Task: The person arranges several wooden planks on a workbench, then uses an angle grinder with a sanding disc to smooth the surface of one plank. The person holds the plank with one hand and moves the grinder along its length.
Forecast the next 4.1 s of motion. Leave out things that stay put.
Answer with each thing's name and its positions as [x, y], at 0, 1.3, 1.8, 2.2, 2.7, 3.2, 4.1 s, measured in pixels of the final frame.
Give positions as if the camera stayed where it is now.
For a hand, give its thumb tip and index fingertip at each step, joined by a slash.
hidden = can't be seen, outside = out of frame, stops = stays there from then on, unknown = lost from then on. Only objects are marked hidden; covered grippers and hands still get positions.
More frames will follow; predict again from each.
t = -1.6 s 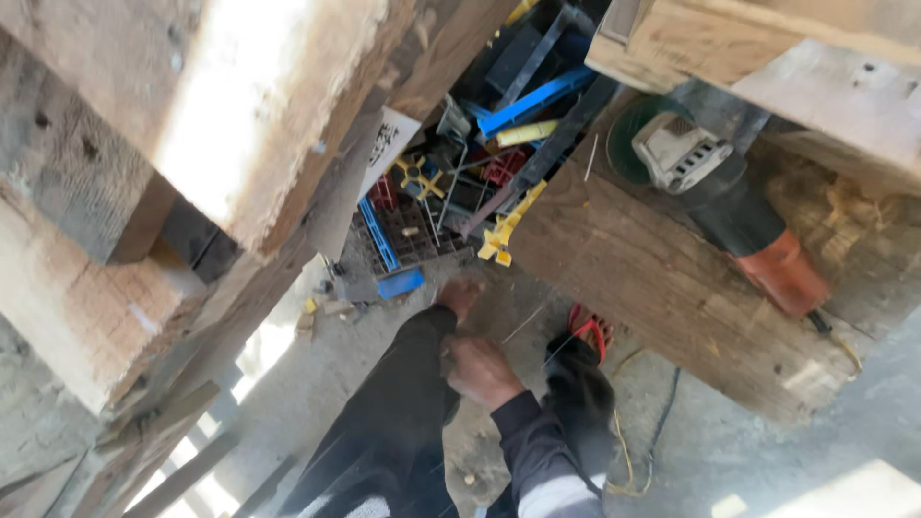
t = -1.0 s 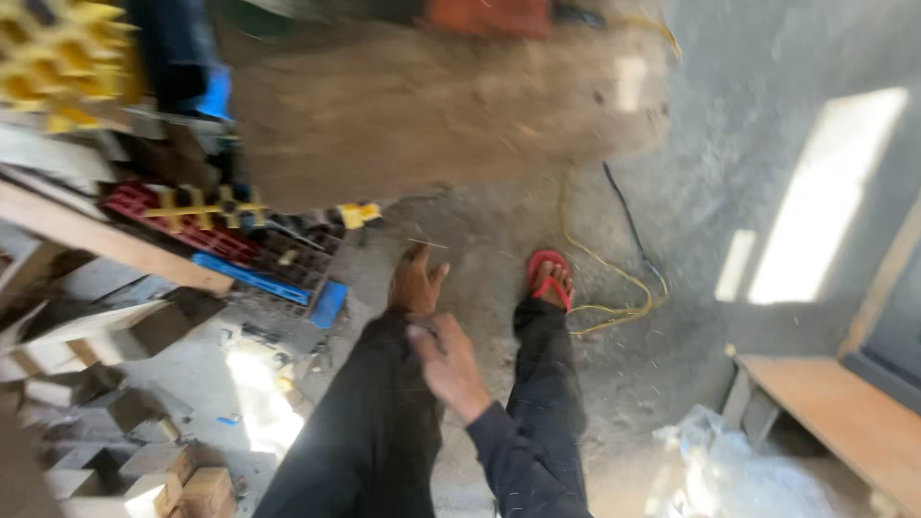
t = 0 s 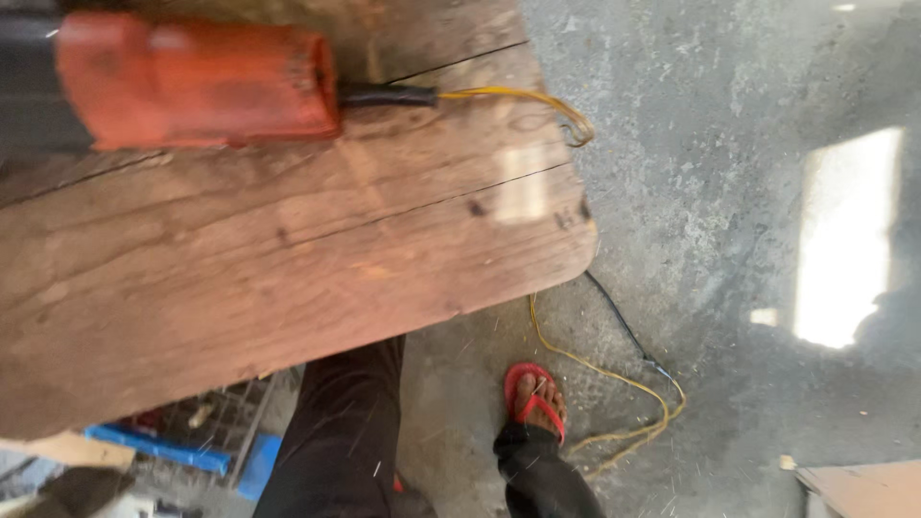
angle grinder with green sanding disc: [58, 79] [58, 79] outside outside outside hidden hidden
left hand: [442, 220]/[426, 224] outside/[292, 485] outside outside outside unknown
right hand: outside/[361, 514] [272, 456]/[320, 398] [10, 150]/outside unknown

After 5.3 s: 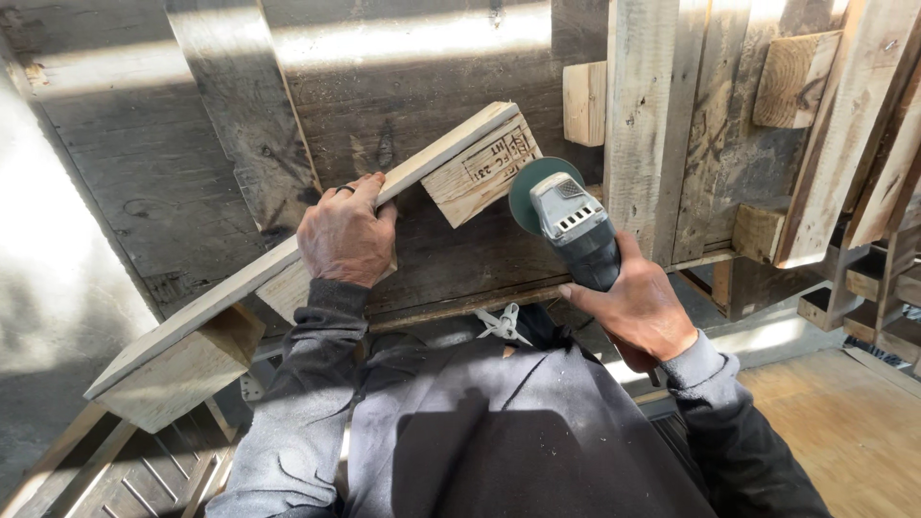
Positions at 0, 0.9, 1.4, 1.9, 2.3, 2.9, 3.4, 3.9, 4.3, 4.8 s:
angle grinder with green sanding disc: [587, 252] [574, 208] [547, 151] [521, 119] [509, 142] [484, 136] [509, 100] [489, 133] [498, 117] [513, 91]
pallet plank with three wooden blocks: [314, 259] [311, 253] [325, 233] [324, 234] [326, 227] stops
left hand: [392, 203]/[379, 176] [372, 201]/[359, 172] [356, 189]/[335, 162] [365, 185]/[341, 157] [366, 188]/[340, 155] [369, 187]/[338, 154] [366, 187]/[341, 155] [365, 190]/[338, 156] stops
right hand: [564, 291]/[603, 232] [557, 251]/[584, 187] [542, 201]/[565, 124] [530, 167]/[535, 93] [528, 173]/[532, 102] [519, 172]/[512, 98] [524, 159]/[537, 85] [512, 192]/[511, 118] [506, 180]/[516, 102] [512, 160]/[537, 91]

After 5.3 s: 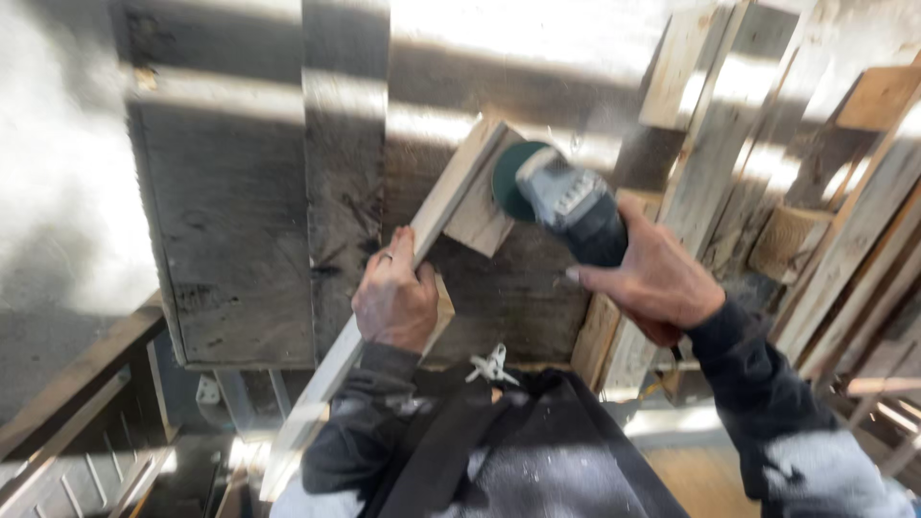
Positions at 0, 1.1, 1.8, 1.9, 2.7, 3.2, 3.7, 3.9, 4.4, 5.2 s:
angle grinder with green sanding disc: [590, 227] [600, 252] [587, 280] [588, 278] [583, 252] [594, 228] [589, 212] [567, 231] [585, 199] [601, 202]
right hand: [576, 282]/[602, 215] [586, 301]/[606, 241] [576, 324]/[591, 265] [574, 321]/[588, 257] [578, 289]/[598, 229] [589, 271]/[611, 216] [589, 254]/[605, 193] [576, 267]/[588, 210] [587, 247]/[605, 192] [591, 254]/[619, 182]

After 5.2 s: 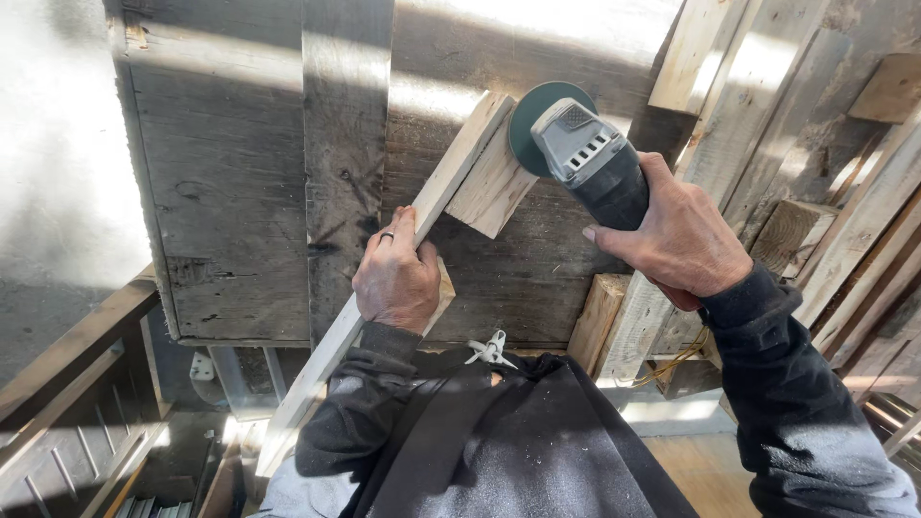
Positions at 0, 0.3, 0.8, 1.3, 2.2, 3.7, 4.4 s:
angle grinder with green sanding disc: [609, 184] [596, 181] [583, 267] [600, 224] [540, 265] [601, 251] [610, 250]
left hand: [421, 243]/[407, 207] [422, 244]/[407, 207] [423, 242]/[406, 204] [411, 241]/[408, 209] [392, 244]/[399, 219] [389, 248]/[400, 227] [390, 250]/[402, 229]
right hand: [596, 238]/[628, 165] [587, 235]/[615, 169] [584, 300]/[600, 242] [594, 260]/[618, 206] [552, 307]/[561, 242] [590, 288]/[614, 235] [597, 288]/[619, 226]

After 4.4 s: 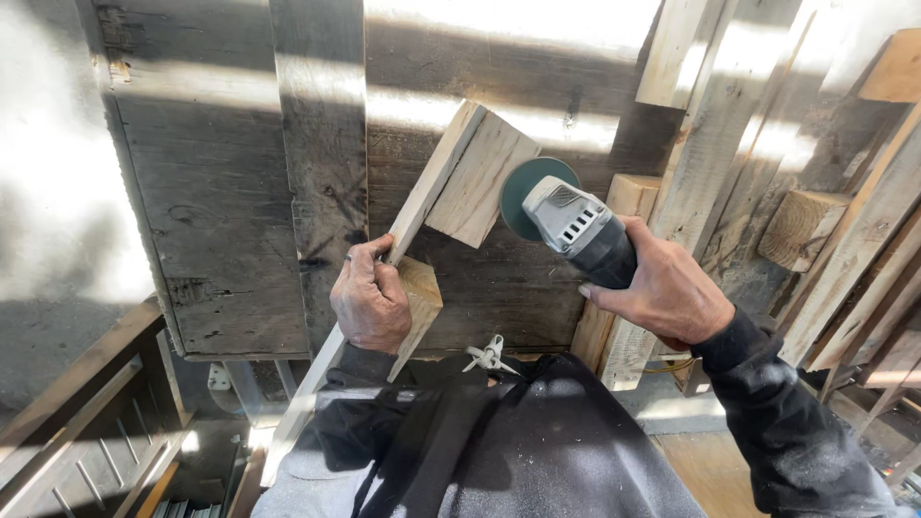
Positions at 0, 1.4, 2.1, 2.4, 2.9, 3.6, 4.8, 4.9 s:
angle grinder with green sanding disc: [600, 250] [556, 292] [577, 268] [572, 271] [587, 236] [577, 258] [605, 221] [605, 207]
right hand: [588, 291]/[610, 226] [557, 333]/[565, 261] [577, 305]/[591, 238] [578, 305]/[588, 240] [591, 278]/[606, 216] [576, 307]/[588, 234] [587, 272]/[612, 194] [588, 262]/[616, 197]

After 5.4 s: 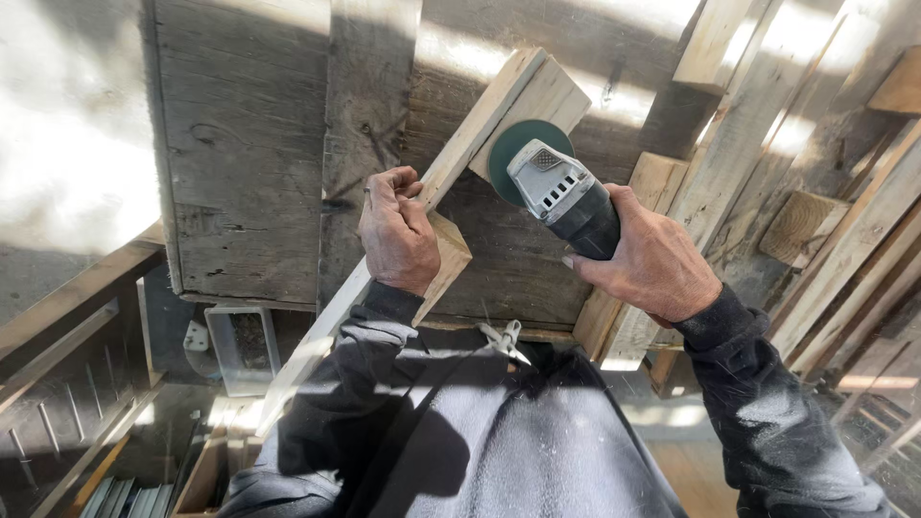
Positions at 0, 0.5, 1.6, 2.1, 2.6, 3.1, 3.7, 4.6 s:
angle grinder with green sanding disc: [583, 216] [571, 284] [542, 294] [589, 274] [610, 233] [599, 248] [623, 179] [616, 245]
pallet plank with three wooden blocks: [409, 237] [393, 244] [429, 221] [520, 159] [519, 160] [517, 158] [513, 160] [510, 160]
left hand: [403, 192]/[409, 175] [325, 336]/[287, 310] [394, 341]/[328, 310] [467, 300]/[404, 259] [461, 303]/[404, 267] [461, 304]/[404, 269] [467, 308]/[408, 269] [446, 322]/[374, 294]
right hand: [578, 268]/[602, 203] [560, 325]/[577, 274] [523, 343]/[558, 282] [568, 318]/[603, 266] [592, 282]/[627, 216] [592, 293]/[622, 235] [609, 237]/[651, 184] [594, 297]/[635, 241]

